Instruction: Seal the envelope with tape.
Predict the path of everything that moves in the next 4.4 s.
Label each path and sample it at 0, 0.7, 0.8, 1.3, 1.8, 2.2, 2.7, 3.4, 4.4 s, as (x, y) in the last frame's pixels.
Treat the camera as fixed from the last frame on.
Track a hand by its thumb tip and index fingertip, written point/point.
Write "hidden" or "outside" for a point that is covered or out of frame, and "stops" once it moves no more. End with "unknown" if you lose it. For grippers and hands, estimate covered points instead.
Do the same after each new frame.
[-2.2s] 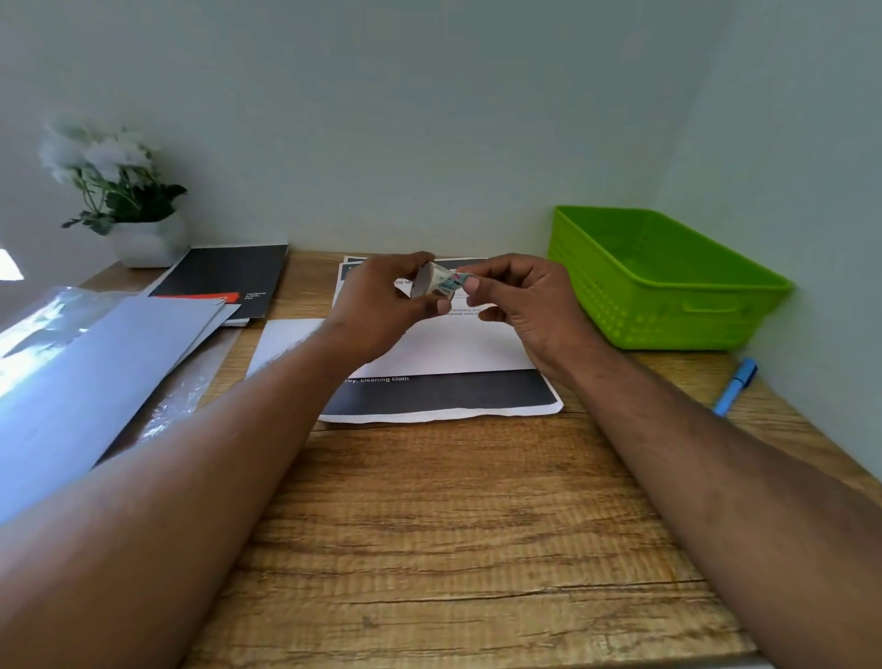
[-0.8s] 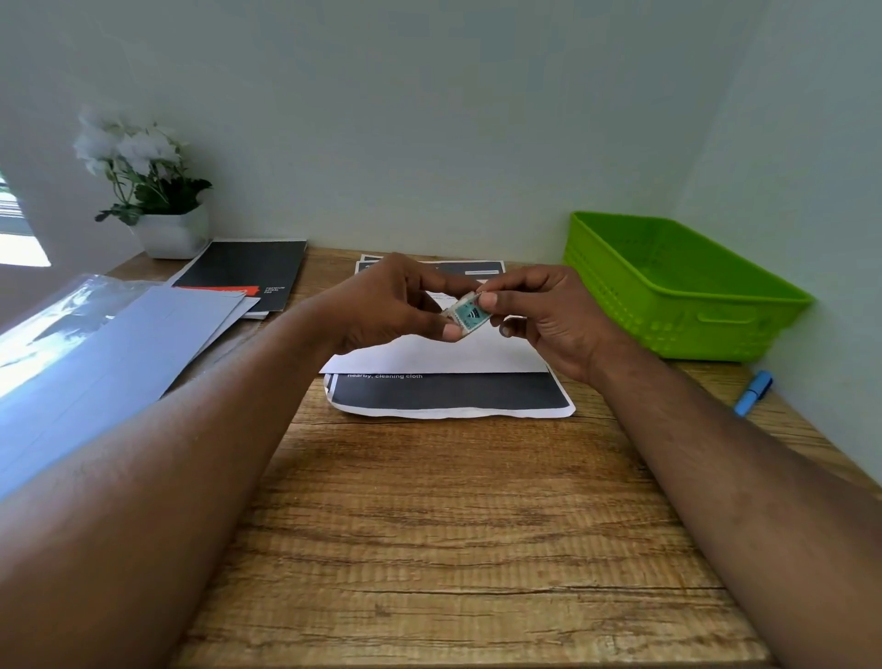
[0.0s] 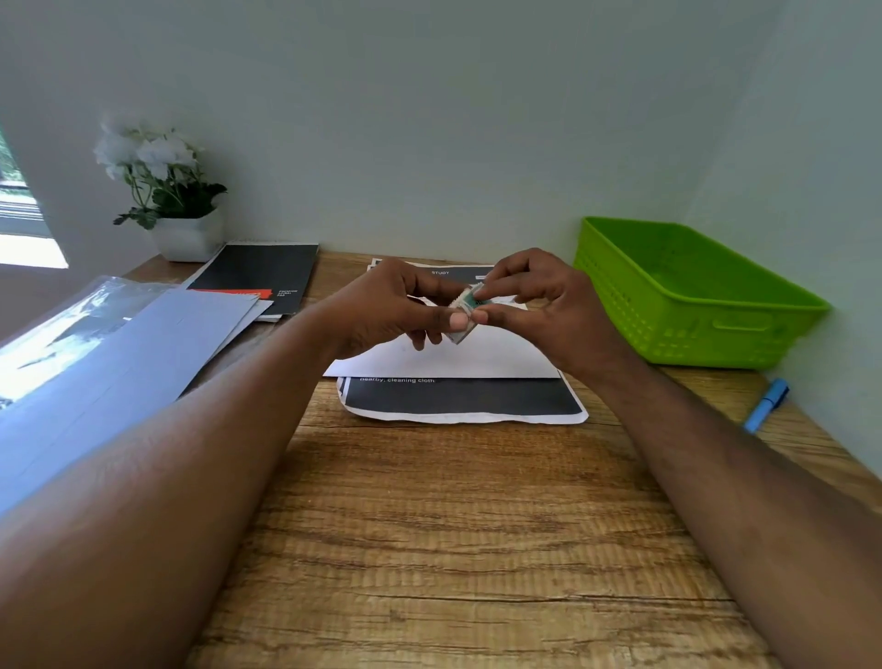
roll of stamp-patterned tape: (463, 316) (461, 314) (440, 297) (398, 297) (361, 297) stops
small teal stamp-like piece of tape: (470, 301) (493, 280) (510, 276) (520, 290) (491, 283) (490, 281) (502, 286) (537, 332) (534, 337)
left hand: (468, 321)/(479, 301) (461, 330)/(475, 292) (445, 315)/(454, 275) (441, 275)/(440, 237) (507, 303)/(480, 262) (495, 285)/(486, 294) (502, 294)/(506, 302) (520, 357)/(531, 308) (521, 355)/(540, 336)
right hand: (470, 312)/(471, 287) (500, 280)/(500, 284) (519, 267)/(518, 274) (525, 282)/(527, 294) (504, 274)/(507, 286) (517, 251)/(512, 270) (507, 286)/(514, 272) (543, 332)/(541, 318) (537, 341)/(538, 329)

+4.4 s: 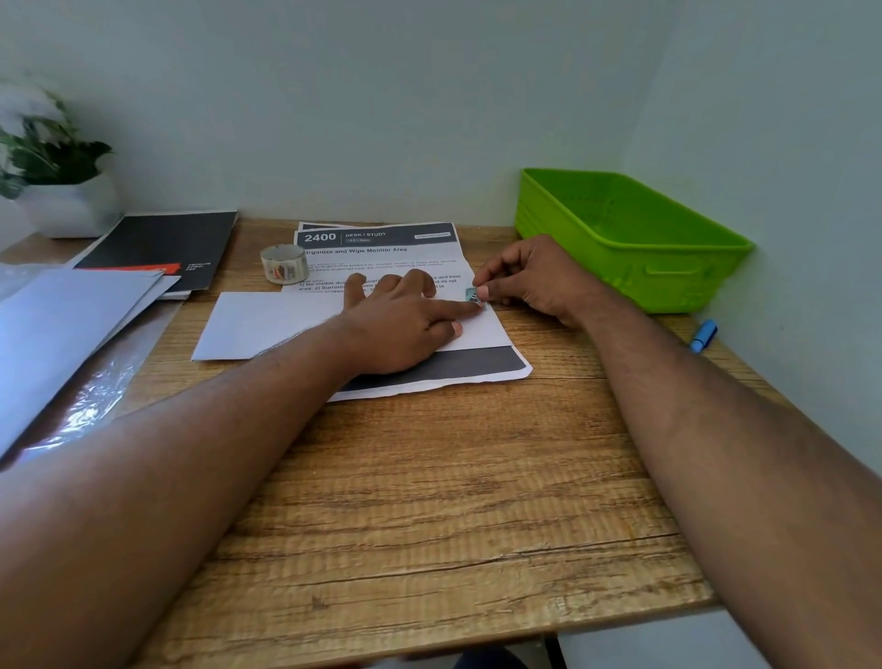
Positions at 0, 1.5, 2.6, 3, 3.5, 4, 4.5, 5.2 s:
small teal stamp-like piece of tape: (473, 295) (471, 294) (473, 300) (473, 300) (473, 300) (473, 300) (488, 179) outside
long white envelope: (345, 320) (345, 320) (345, 320) (345, 320) (345, 320) (345, 320) (320, 221) outside
left hand: (459, 315)/(479, 294) (459, 315)/(478, 292) (460, 318)/(455, 285) (460, 318)/(455, 286) (461, 316)/(455, 284) (462, 320)/(433, 260) (406, 189)/(423, 153) outside
right hand: (477, 299)/(478, 286) (473, 296)/(471, 285) (455, 276)/(479, 273) (461, 279)/(477, 268) (470, 296)/(477, 265) (499, 283)/(485, 266) (489, 291)/(478, 270) (709, 2)/outside

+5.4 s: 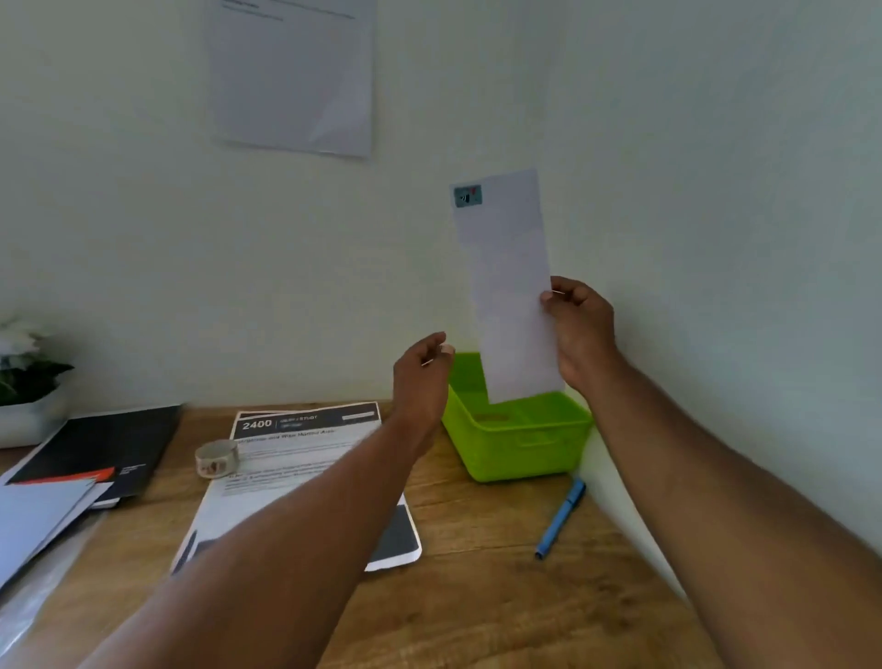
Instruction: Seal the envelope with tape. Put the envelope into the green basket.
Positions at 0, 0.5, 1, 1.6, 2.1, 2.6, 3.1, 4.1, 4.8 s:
small teal stamp-like piece of tape: (467, 196) (454, 352) (455, 357) (470, 356) stops
long white envelope: (509, 287) (494, 390) (482, 388) (492, 387) (501, 394) stops
printed paper sheet headed 2400: (303, 472) (303, 472) (303, 472) (303, 472) (303, 472) (303, 472) (300, 495) (310, 542) (323, 544)
left hand: (448, 352)/(445, 334) (456, 393)/(442, 383) (454, 395)/(445, 383) (456, 397)/(445, 385) (440, 401)/(433, 391) (353, 441)/(373, 422) (271, 461)/(271, 439) (293, 487)/(297, 472) (327, 497)/(320, 455)
right hand: (540, 301)/(541, 284) (522, 398)/(520, 381) (463, 411)/(494, 370) (479, 424)/(503, 383) (478, 413)/(499, 381) (370, 434)/(374, 416) (334, 504)/(343, 481) (334, 508)/(348, 501) (336, 479)/(337, 451)

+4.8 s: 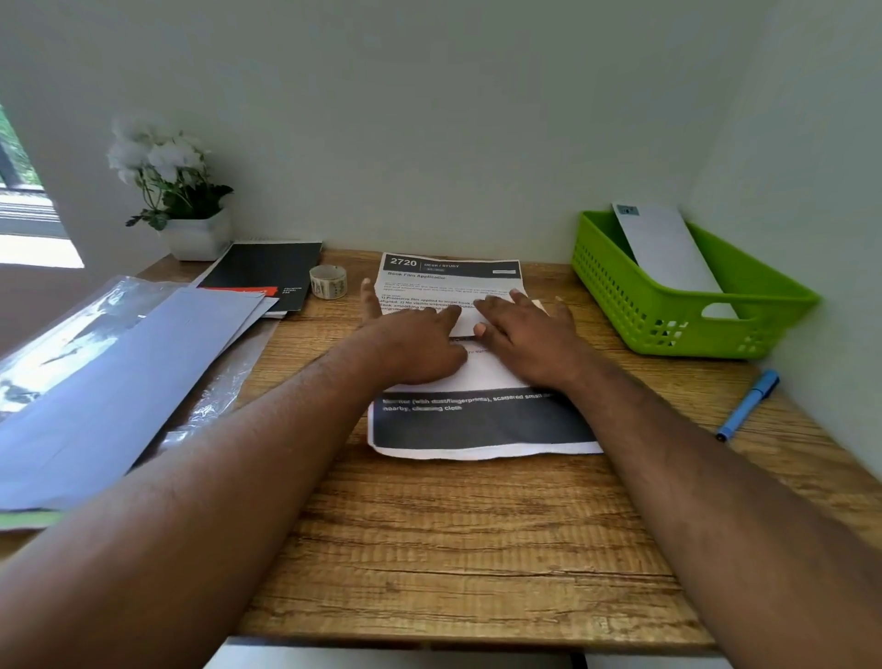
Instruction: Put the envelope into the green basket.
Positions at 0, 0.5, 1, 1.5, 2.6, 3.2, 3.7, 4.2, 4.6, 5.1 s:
printed paper sheet headed 2400: (475, 375) (468, 385) (476, 381) (472, 372) (479, 352) (476, 347) (472, 352) (479, 348) (470, 347) (469, 350)
left hand: (469, 336)/(458, 297) (451, 328)/(452, 319) (434, 330)/(426, 303) (418, 323)/(440, 284) (442, 327)/(448, 321) (461, 333)/(451, 324) (462, 331)/(451, 302) (476, 321)/(446, 305) (432, 321)/(388, 323) (433, 325)/(445, 299)
right hand: (476, 321)/(475, 295) (464, 324)/(462, 311) (514, 330)/(511, 319) (510, 327)/(500, 311) (518, 315)/(506, 310) (492, 331)/(481, 314) (472, 334)/(470, 307) (513, 318)/(519, 323) (522, 329)/(528, 328) (492, 327)/(481, 303)

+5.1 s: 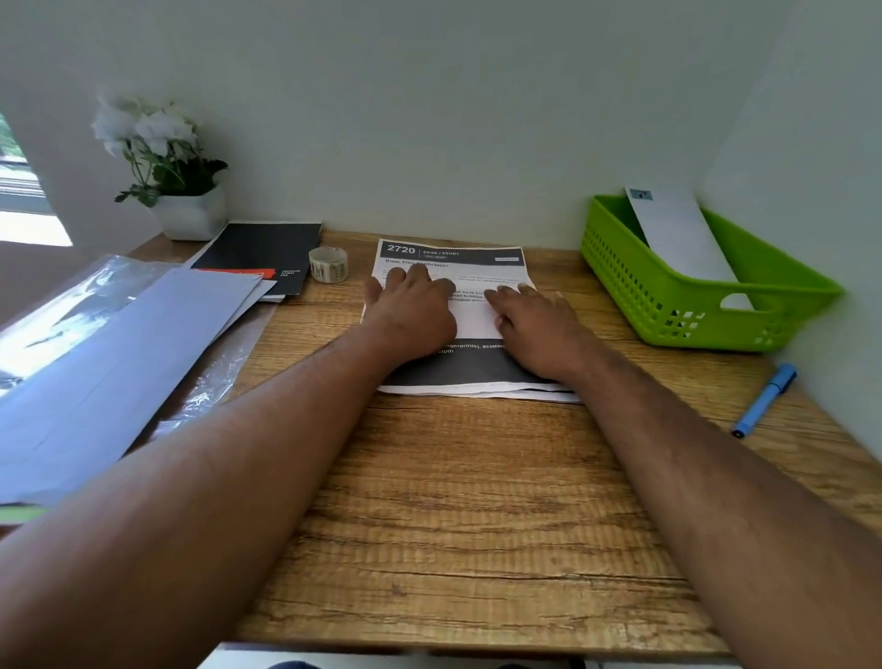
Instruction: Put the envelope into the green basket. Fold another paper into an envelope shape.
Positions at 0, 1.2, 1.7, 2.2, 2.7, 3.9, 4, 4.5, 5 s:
printed paper sheet headed 2400: (475, 338) (481, 328) (481, 326) (470, 323) (458, 321) (442, 315) stops
long white envelope with open flap: (121, 359) (121, 359) (121, 359) (121, 359) (121, 359) (121, 359) (89, 369) (256, 265) (306, 243)
left hand: (437, 311)/(449, 285) (479, 315)/(471, 300) (475, 314)/(466, 290) (416, 311)/(396, 290) (435, 316)/(449, 296) (302, 304)/(254, 282) (287, 322)/(233, 307) (341, 155)/(267, 97) (195, 155)/(280, 204)
right hand: (498, 314)/(487, 288) (488, 319)/(494, 325) (487, 318)/(479, 292) (509, 316)/(517, 293) (463, 326)/(456, 297) (462, 331)/(451, 300) (460, 335)/(449, 302) (450, 320)/(441, 278) (409, 317)/(398, 253)

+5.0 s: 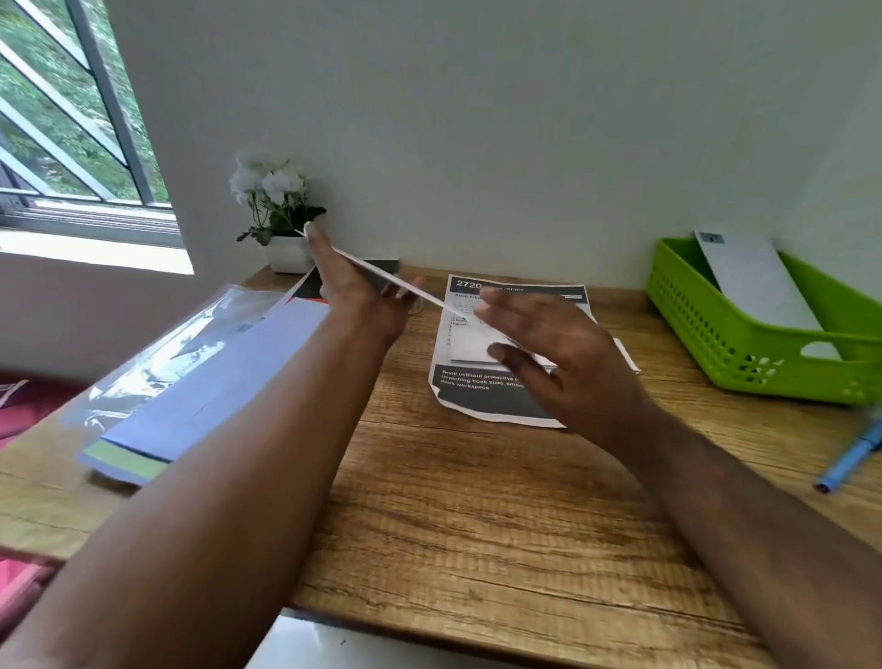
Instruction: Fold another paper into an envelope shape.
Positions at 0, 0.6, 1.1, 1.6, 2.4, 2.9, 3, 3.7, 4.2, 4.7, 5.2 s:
printed paper sheet headed 2400: (526, 348) (526, 348) (526, 348) (526, 348) (538, 350) (536, 354) (542, 355) (537, 315) (536, 314) (513, 315) (524, 326)
long white envelope with open flap: (397, 280) (438, 278) (487, 294) (492, 253) (411, 262) (417, 264) (414, 263) (348, 245) (351, 247) (387, 253) (432, 267)
left hand: (318, 208)/(373, 245) (427, 209)/(461, 256) (479, 232)/(446, 264) (483, 222)/(482, 241) (431, 219)/(416, 245) (432, 224)/(416, 247) (431, 225)/(413, 247) (329, 209)/(364, 229) (332, 212)/(368, 229) (384, 219)/(415, 239) (420, 226)/(455, 250)
right hand: (489, 350)/(482, 294) (515, 336)/(495, 300) (582, 311)/(559, 282) (566, 318)/(574, 286) (574, 365)/(592, 326) (563, 369)/(589, 345) (561, 370)/(591, 346) (590, 344)/(586, 314) (590, 343)/(595, 319) (556, 326)/(557, 314) (537, 351)/(540, 306)

